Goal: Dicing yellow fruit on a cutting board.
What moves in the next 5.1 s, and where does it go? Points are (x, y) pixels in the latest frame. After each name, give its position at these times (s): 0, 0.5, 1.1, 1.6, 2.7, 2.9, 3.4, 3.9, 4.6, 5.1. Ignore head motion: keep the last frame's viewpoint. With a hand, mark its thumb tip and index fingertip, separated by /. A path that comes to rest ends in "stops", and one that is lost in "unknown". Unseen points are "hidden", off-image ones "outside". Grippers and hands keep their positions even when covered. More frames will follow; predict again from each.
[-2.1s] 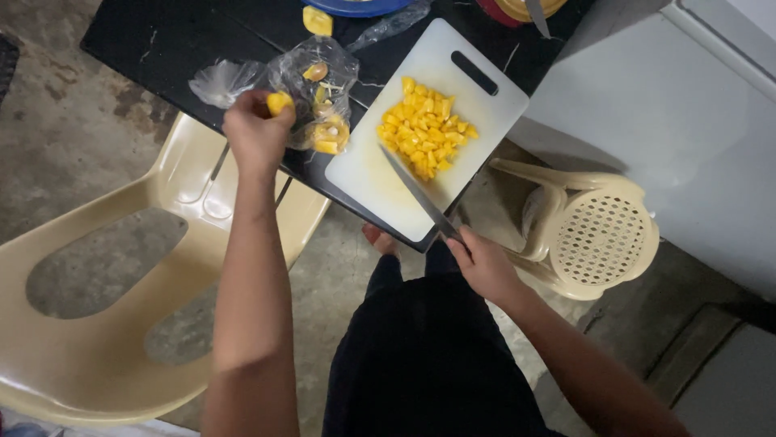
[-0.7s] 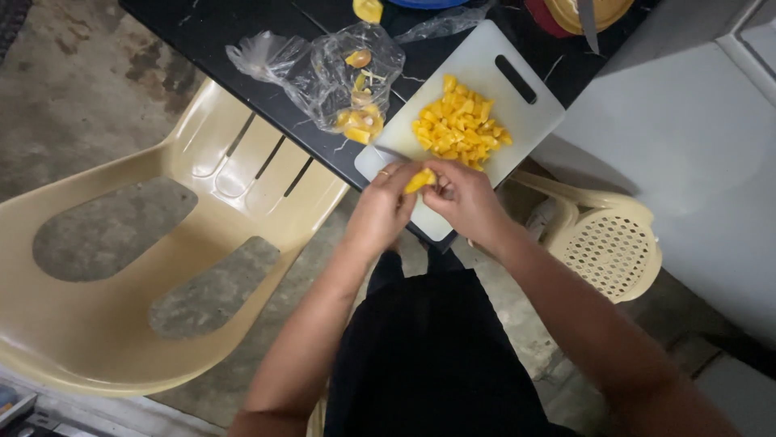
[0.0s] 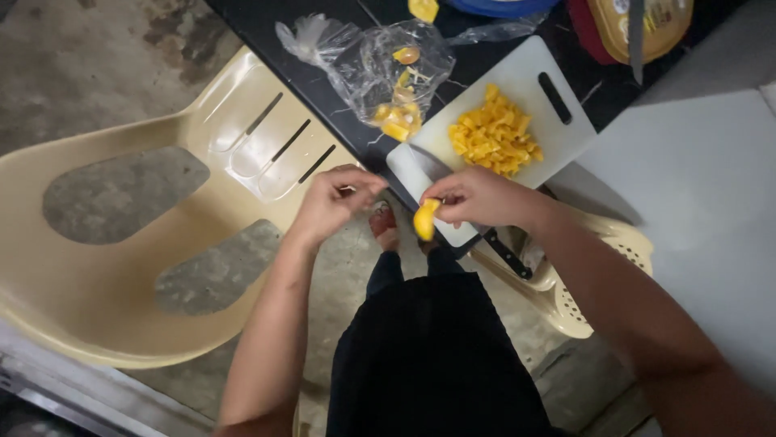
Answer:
large knife with black handle: (475, 223) (475, 223) (475, 223) (466, 210) (478, 212) (489, 225) (478, 236) (479, 226) (512, 237) (508, 228)
yellow fruit piece: (426, 218) (398, 200) (369, 193) (419, 195) (430, 188) (426, 190) (427, 186) (427, 191) (450, 177) (449, 174)
left hand: (371, 188)/(381, 182) (395, 199)/(400, 189) (372, 192)/(379, 178) (412, 195)/(412, 189) (416, 182)/(414, 180) (415, 186)/(415, 180) (418, 185)/(406, 159) (416, 184)/(399, 151) (442, 173)/(446, 166) (443, 174)/(440, 170)
right hand: (439, 215)/(423, 205) (419, 207)/(409, 208) (415, 104)/(420, 79) (488, 270)/(498, 236) (486, 259)/(490, 251) (503, 268)/(499, 277) (487, 282)/(489, 286) (495, 265)/(490, 277) (523, 291)/(511, 306) (513, 278)/(504, 285)

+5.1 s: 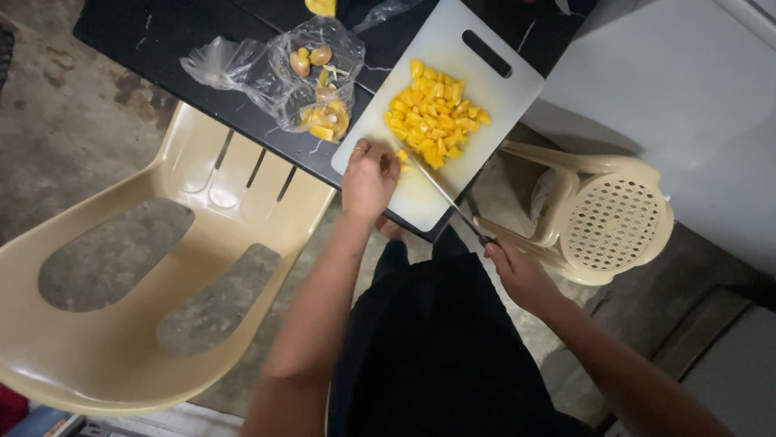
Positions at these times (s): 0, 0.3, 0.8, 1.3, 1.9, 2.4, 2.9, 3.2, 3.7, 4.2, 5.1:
large knife with black handle: (453, 205) (448, 203) (441, 176) (441, 214) (439, 189) (449, 214) (447, 214) (431, 216) (437, 178) (449, 176) (409, 189)
yellow fruit piece: (401, 159) (402, 158) (398, 149) (391, 177) (390, 182) (390, 184) (390, 172) (389, 170) (401, 159) hidden hidden
yellow fruit strip: (321, 132) (321, 132) (321, 132) (321, 132) (321, 132) (321, 132) (321, 132) (321, 132) (321, 132) (320, 122) (318, 105)
left hand: (395, 161)/(391, 157) (393, 161)/(389, 160) (392, 159)/(388, 157) (386, 181)/(383, 171) (386, 177)/(384, 171) (383, 204)/(379, 188) (387, 189)/(384, 177) (387, 188)/(386, 182) (392, 173)/(392, 158) (300, 97)/(300, 71) (326, 117)/(310, 100)
right hand: (495, 246)/(491, 255) (481, 235)/(479, 227) (480, 218)/(481, 226) (485, 255)/(487, 260) (469, 226)/(473, 231) (488, 247)/(488, 251) (484, 248)/(480, 239) (470, 254)/(480, 258) (477, 221)/(478, 231) (488, 228)/(477, 240) (455, 233)/(454, 240)

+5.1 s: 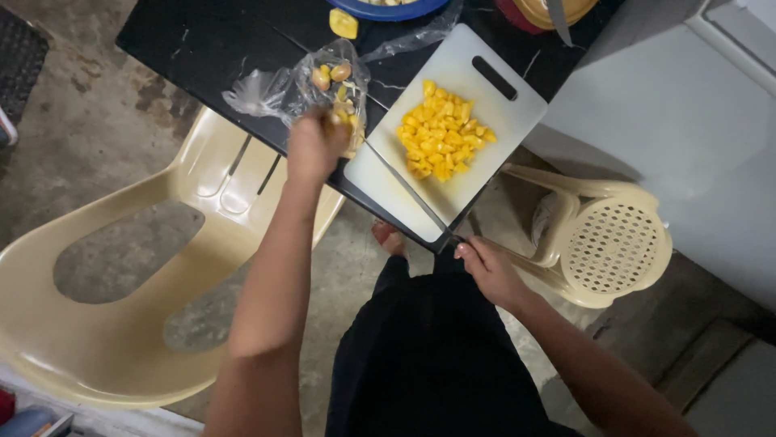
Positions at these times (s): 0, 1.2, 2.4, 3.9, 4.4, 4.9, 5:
large knife with black handle: (421, 204) (420, 209) (436, 237) (428, 210) (427, 224) (420, 218) (415, 216)
yellow fruit strip: (339, 121) (313, 126) (399, 187) (399, 190) (390, 190) stops
left hand: (346, 133)/(332, 117) (297, 127)/(293, 124) (390, 193)/(387, 191) (392, 188)/(388, 184) (387, 187)/(389, 199) stops
right hand: (463, 248)/(462, 256) (463, 254)/(463, 264) (468, 278)/(474, 278) (459, 240)/(465, 238) (466, 269)/(469, 278) (449, 259)/(453, 261) (448, 255)/(451, 251)

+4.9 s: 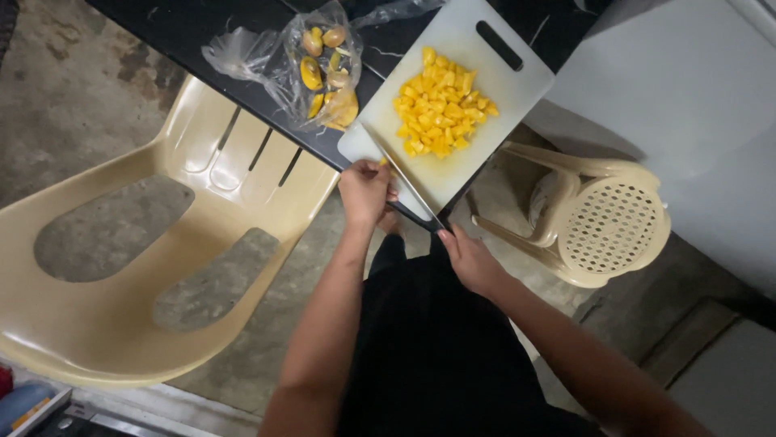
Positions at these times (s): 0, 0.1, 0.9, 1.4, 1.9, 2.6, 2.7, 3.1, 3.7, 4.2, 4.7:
large knife with black handle: (415, 194) (410, 192) (441, 209) (438, 205) (433, 179) (449, 170) (452, 170) (431, 193) (429, 189) (415, 179) (421, 198)
small yellow fruit strip: (315, 106) (315, 106) (315, 106) (315, 106) (315, 106) (295, 100) (291, 98) (280, 95) (388, 150) (393, 152) (399, 162)
left hand: (385, 163)/(387, 172) (382, 166)/(382, 175) (380, 163)/(374, 159) (380, 172)/(379, 167) (390, 164)/(387, 150) (335, 121)/(333, 109) (312, 109)/(309, 99) (292, 104)/(281, 97) (384, 169)/(384, 159) (381, 172)/(386, 161) (381, 173)/(383, 167)
right hand: (445, 236)/(448, 238) (443, 232)/(447, 228) (479, 246)/(485, 248) (473, 235)/(480, 236) (470, 223)/(477, 230) (484, 220)/(479, 237) (484, 219)/(478, 235) (472, 231)/(470, 233) (467, 235)/(468, 240) (445, 218)/(455, 221) (455, 240)/(464, 243)

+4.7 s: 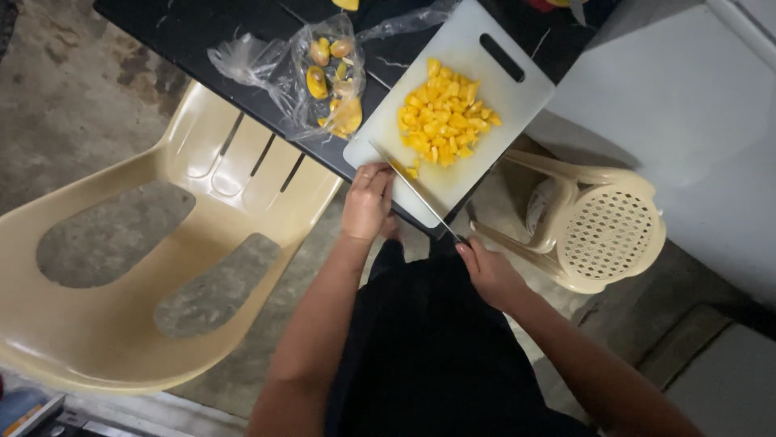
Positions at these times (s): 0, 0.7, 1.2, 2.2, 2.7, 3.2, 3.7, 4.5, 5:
large knife with black handle: (428, 208) (454, 175) (456, 191) (431, 202) (433, 205) (437, 210) (440, 204) (439, 197) (443, 206)
small yellow fruit strip: (409, 172) (431, 162) hidden hidden hidden hidden hidden hidden hidden
thin yellow fruit sliver: (323, 123) (323, 123) (327, 119) (390, 168) (388, 172) (392, 174) (394, 172) stops
clear plastic bag: (309, 74) (309, 74) (309, 71) (307, 71) (307, 71) (307, 71) (307, 71) (306, 58) (305, 67)
left hand: (390, 183)/(393, 177) (417, 161)/(419, 154) (337, 127)/(331, 117) (380, 172)/(377, 176) (381, 178)/(380, 174) (383, 183)/(383, 172) (393, 167)/(390, 166) (312, 99)/(304, 60) (392, 174)/(392, 170)
right hand: (462, 250)/(470, 252) (488, 228)/(488, 236) (492, 235)/(487, 240) (472, 252)/(474, 257) (470, 251)/(473, 256) (476, 255)/(479, 264) (476, 251)/(473, 267) (475, 247)/(469, 263) (486, 250)/(486, 249)

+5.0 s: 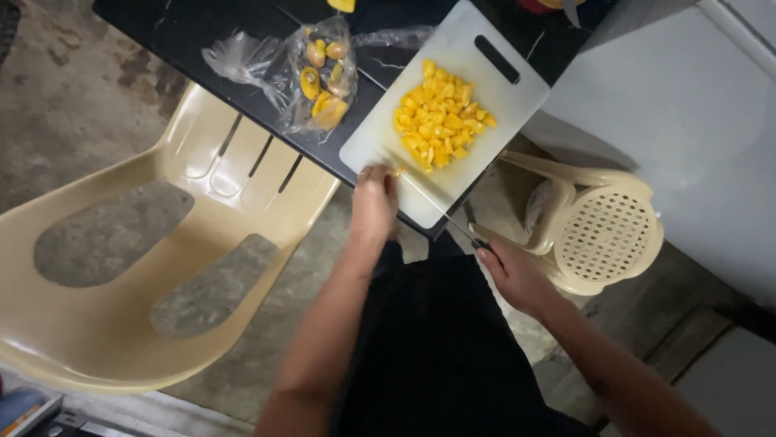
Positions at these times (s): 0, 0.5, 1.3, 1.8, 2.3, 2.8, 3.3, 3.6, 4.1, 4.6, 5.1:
large knife with black handle: (440, 210) (433, 202) (444, 185) (428, 187) (422, 186) (418, 190) (418, 183) (418, 104) (368, 61) (369, 82) (417, 80)
yellow fruit piece: (310, 83) (310, 83) (310, 80) (311, 82) (312, 85) (307, 86) (296, 78) (322, 98) (365, 133) (369, 161) (417, 166)
left hand: (390, 179)/(390, 174) (390, 188)/(389, 177) (308, 79)/(300, 74) (315, 88)/(311, 84) (316, 102)/(309, 84) (317, 109)/(305, 88) (312, 90)/(298, 72) (346, 111)/(325, 93) (361, 149)/(366, 137) (378, 178)/(364, 172) (423, 202)/(421, 192)
right hand: (482, 253)/(483, 252) (468, 233)/(474, 229) (485, 234)/(480, 250) (468, 235)/(469, 248) (468, 233)/(467, 248) (463, 236)/(464, 250) (456, 233)/(457, 245) (419, 201)/(430, 206) (374, 150)/(377, 150) (388, 165)/(383, 162) (421, 160)/(427, 160)

